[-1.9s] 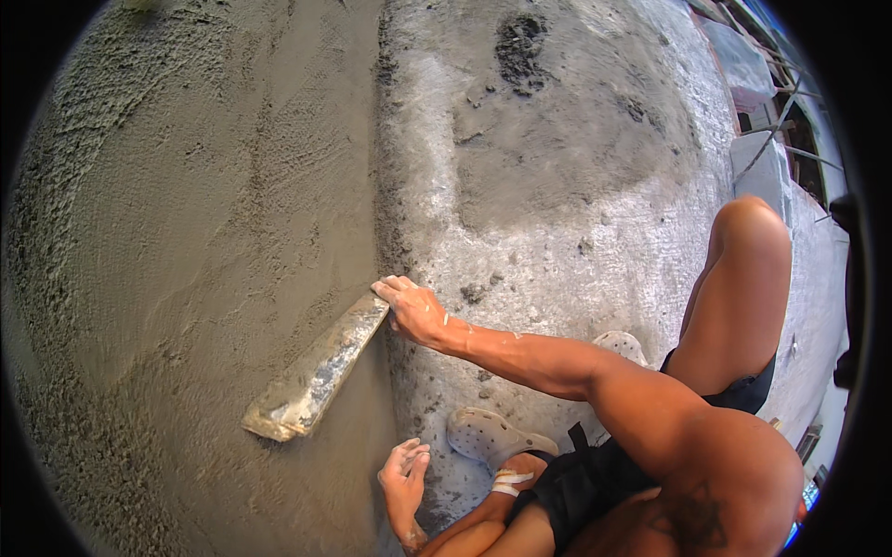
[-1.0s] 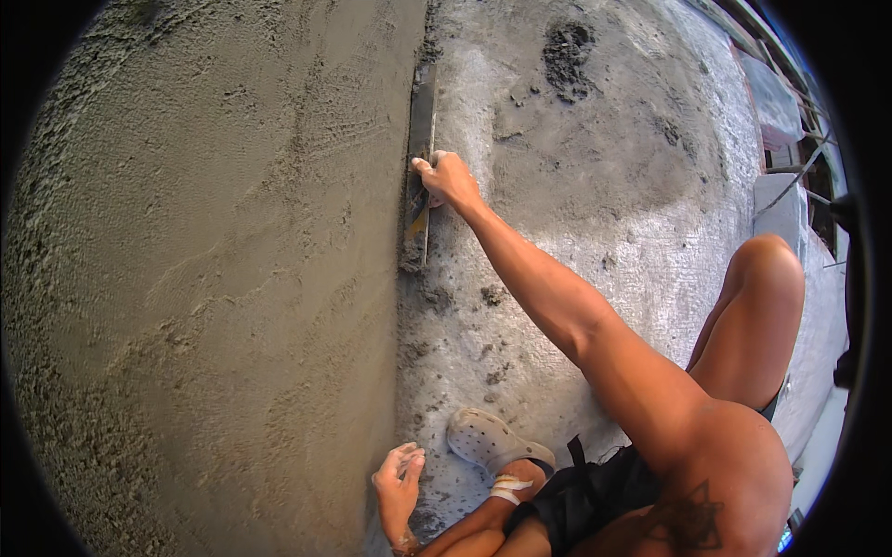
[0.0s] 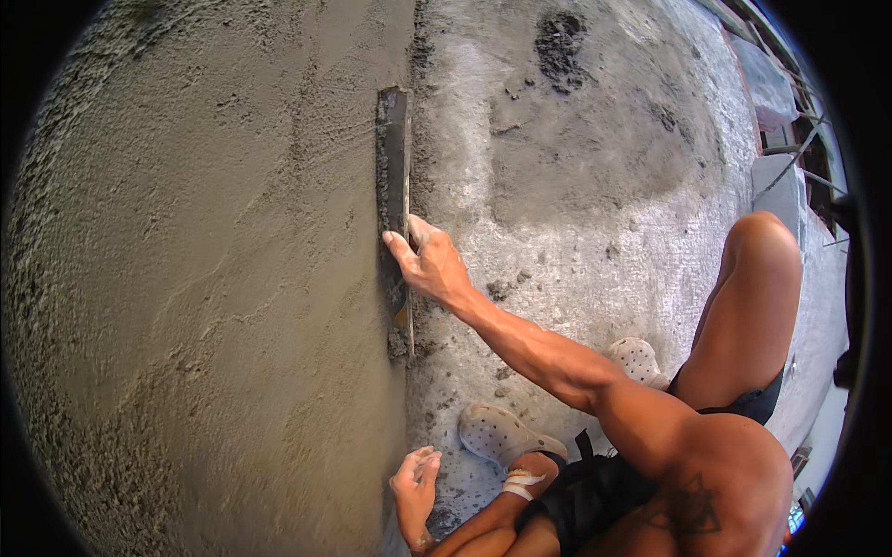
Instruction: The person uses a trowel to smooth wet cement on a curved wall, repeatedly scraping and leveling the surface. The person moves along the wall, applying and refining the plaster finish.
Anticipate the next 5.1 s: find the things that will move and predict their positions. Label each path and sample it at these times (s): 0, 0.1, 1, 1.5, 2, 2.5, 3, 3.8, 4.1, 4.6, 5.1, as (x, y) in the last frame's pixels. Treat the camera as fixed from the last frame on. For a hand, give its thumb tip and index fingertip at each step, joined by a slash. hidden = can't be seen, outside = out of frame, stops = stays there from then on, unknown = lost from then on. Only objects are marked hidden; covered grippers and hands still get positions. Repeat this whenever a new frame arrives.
long flat metal screed (straightedge trowel): (394, 216) (392, 218) (376, 184) (349, 101) outside (261, 238) outside (348, 71) (345, 247) (358, 188) (288, 309)
left hand: (434, 460)/(428, 450) (435, 458)/(430, 449) (448, 457)/(443, 450) (450, 447)/(443, 440) (453, 451)/(446, 444) (462, 434)/(451, 427) (459, 436)/(449, 430) (455, 444)/(445, 437) (453, 452)/(446, 446) (459, 453)/(451, 447) (407, 459)/(404, 449)
right hand: (392, 227)/(399, 227) (388, 245)/(396, 242) (369, 198)/(387, 210) (377, 183)/(389, 183) outside/(358, 2) (332, 324)/(325, 288) (161, 74)/(189, 42) (365, 121)/(376, 122) (364, 335)/(374, 329) (377, 303)/(377, 291) (348, 439)/(337, 421)

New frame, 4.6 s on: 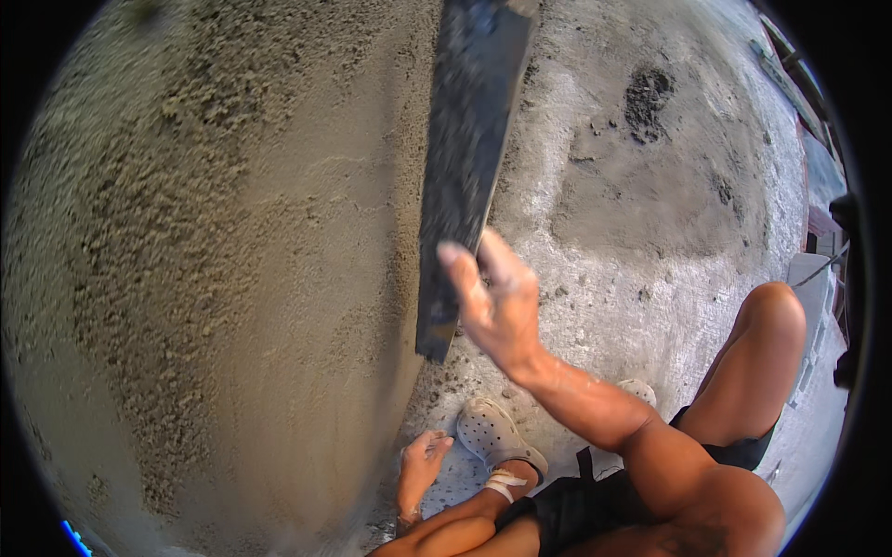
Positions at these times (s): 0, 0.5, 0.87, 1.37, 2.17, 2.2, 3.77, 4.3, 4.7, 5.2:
long flat metal screed (straightedge trowel): (461, 160) (374, 232) (441, 162) (340, 278) (186, 172) (193, 204) (737, 443) hidden hidden (726, 97)
left hand: (449, 441)/(443, 434) (401, 428)/(400, 419) (464, 432)/(457, 426) (465, 431)/(456, 424) (463, 427)/(455, 419) (463, 427)/(455, 419) outside unknown
right hand: (447, 254)/(447, 248) (377, 364)/(376, 342) (432, 239)/(436, 233) (341, 406)/(358, 400) (285, 416)/(265, 381) (294, 445)/(264, 407) (699, 456)/(690, 443) unknown

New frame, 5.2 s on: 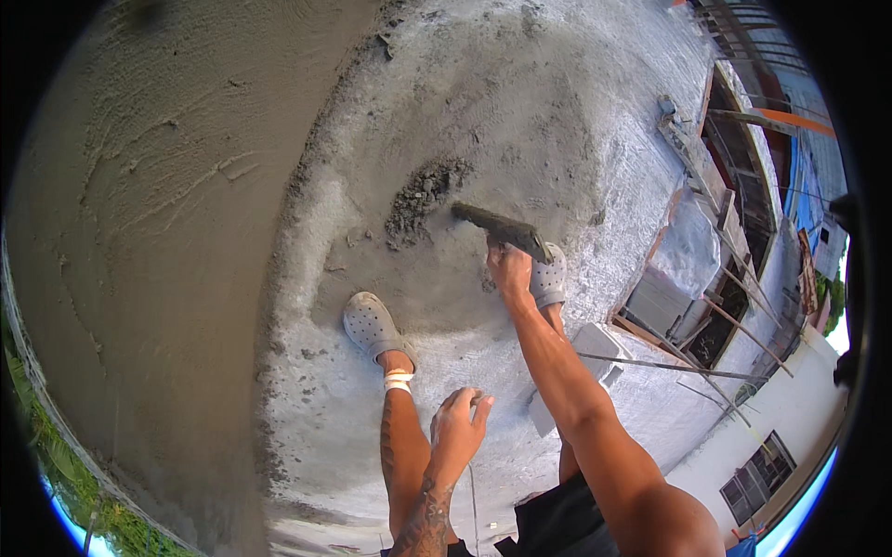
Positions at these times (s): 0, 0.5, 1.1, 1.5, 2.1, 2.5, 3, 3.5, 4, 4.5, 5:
long flat metal screed (straightedge trowel): (502, 230) (528, 208) (532, 189) (554, 106) outside outside outside (116, 173) (125, 271) (66, 273) (255, 183)
left hand: (489, 400)/(479, 397) (516, 390)/(507, 388) (469, 379)/(464, 379) (529, 452)/(523, 463) (473, 324)/(468, 330) (384, 312)/(368, 299) (346, 336)/(324, 327) (372, 345)/(363, 336) (369, 396)/(354, 393) (363, 431)/(354, 417) (369, 433)/(360, 419)
right hand: (495, 234)/(496, 231) (502, 219)/(504, 209) (510, 199)/(516, 197) (516, 135)/(517, 132) outside outside (190, 45)/(199, 32) (149, 234)/(142, 213) (180, 336)/(162, 326) (127, 317)/(103, 308) (264, 243)/(262, 229)

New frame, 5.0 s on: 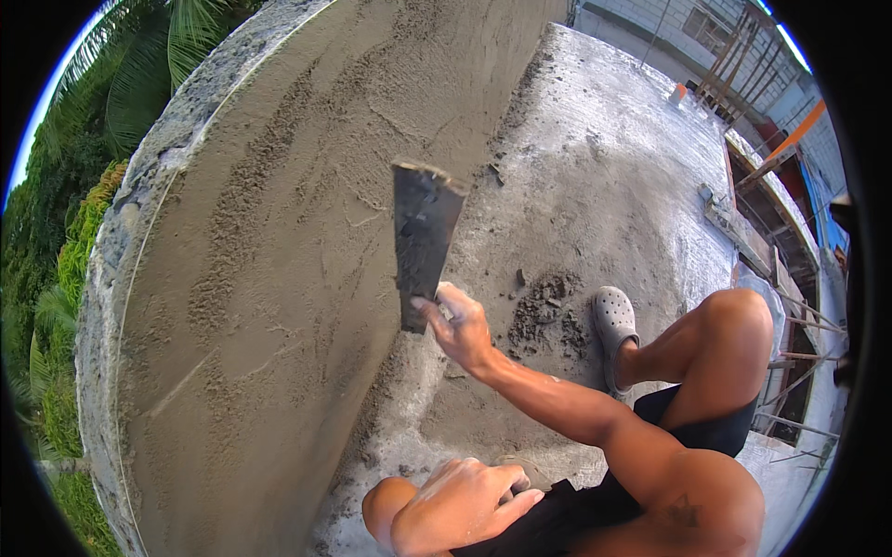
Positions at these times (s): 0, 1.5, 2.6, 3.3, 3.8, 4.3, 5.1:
long flat metal screed (straightedge trowel): (421, 244) (477, 136) (387, 299) (431, 198) (467, 253) (435, 274) (380, 301)
left hand: (538, 493)/(518, 487) (476, 431)/(477, 421) (467, 438)/(461, 422) (471, 455)/(464, 438) (476, 436)/(472, 422) (461, 452)/(457, 439) (457, 474)/(455, 461)
right hand: (418, 305)/(417, 291) (470, 191)/(468, 184) (406, 346)/(398, 337) (438, 260)/(436, 248) (428, 298)/(430, 297) (440, 249)/(442, 253) (372, 306)/(374, 302)

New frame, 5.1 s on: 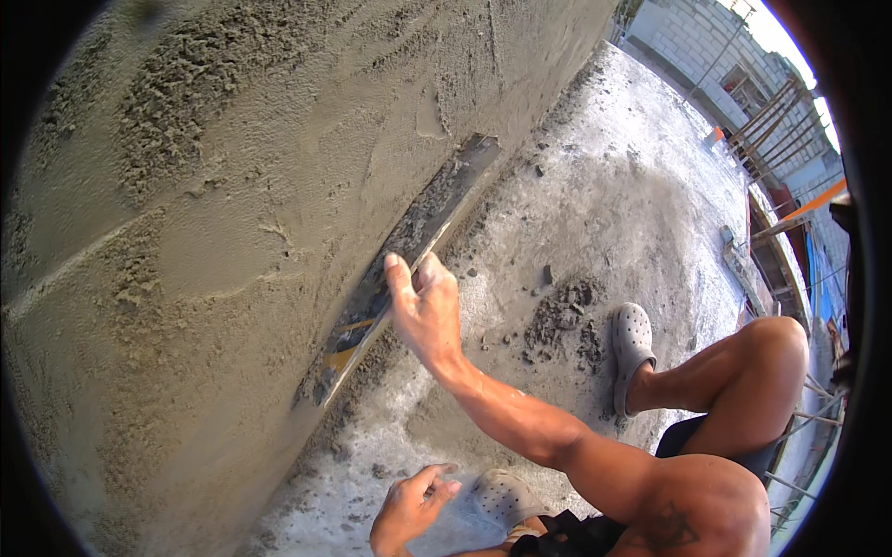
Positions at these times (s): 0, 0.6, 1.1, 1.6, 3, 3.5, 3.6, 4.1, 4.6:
long flat metal screed (straightedge trowel): (404, 258) (446, 209) (375, 253) outside (508, 202) (528, 124) (528, 122) (451, 202) (365, 302)
left hand: (451, 486)/(448, 471) (463, 484)/(457, 469) (460, 469)/(449, 452) (451, 460)/(442, 448) (446, 451)/(432, 445) (474, 452)/(457, 447) (477, 452)/(462, 447) (488, 455)/(473, 450) (490, 454)/(475, 451)
right hand: (394, 261)/(395, 258) (467, 175)/(466, 196) (342, 325)/(346, 297) (493, 13)/(509, 34) (491, 234)/(501, 243) (507, 169)/(516, 171) (505, 175)/(512, 171) (448, 256)/(446, 236) (389, 355)/(389, 326)

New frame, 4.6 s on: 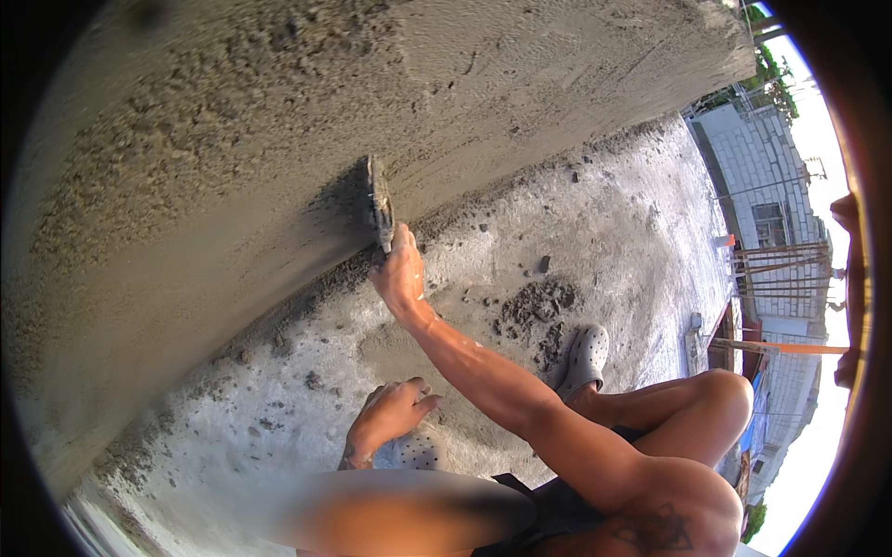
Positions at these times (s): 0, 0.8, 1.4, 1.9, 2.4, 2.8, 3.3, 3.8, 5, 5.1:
long flat metal screed (straightedge trowel): (379, 206) (558, 290) (556, 332) (630, 221) (594, 155) (594, 146) (625, 128) (662, 107) (700, 78) (697, 77)
left hand: (438, 402)/(420, 394) (457, 379)/(438, 371) (446, 362)/(426, 355) (412, 314)/(399, 305) (395, 314)/(380, 295) (400, 317)/(384, 298) (403, 315)/(390, 295) (405, 312)/(394, 295) stops
right hand: (376, 266)/(391, 238) (525, 293)/(527, 296) (534, 305)/(541, 287) (585, 248)/(584, 248) (576, 159)/(572, 168) (583, 144)/(578, 151) (617, 125)/(610, 135) (657, 102)/(650, 116) (690, 77)/(684, 85) (679, 77)/(675, 90)

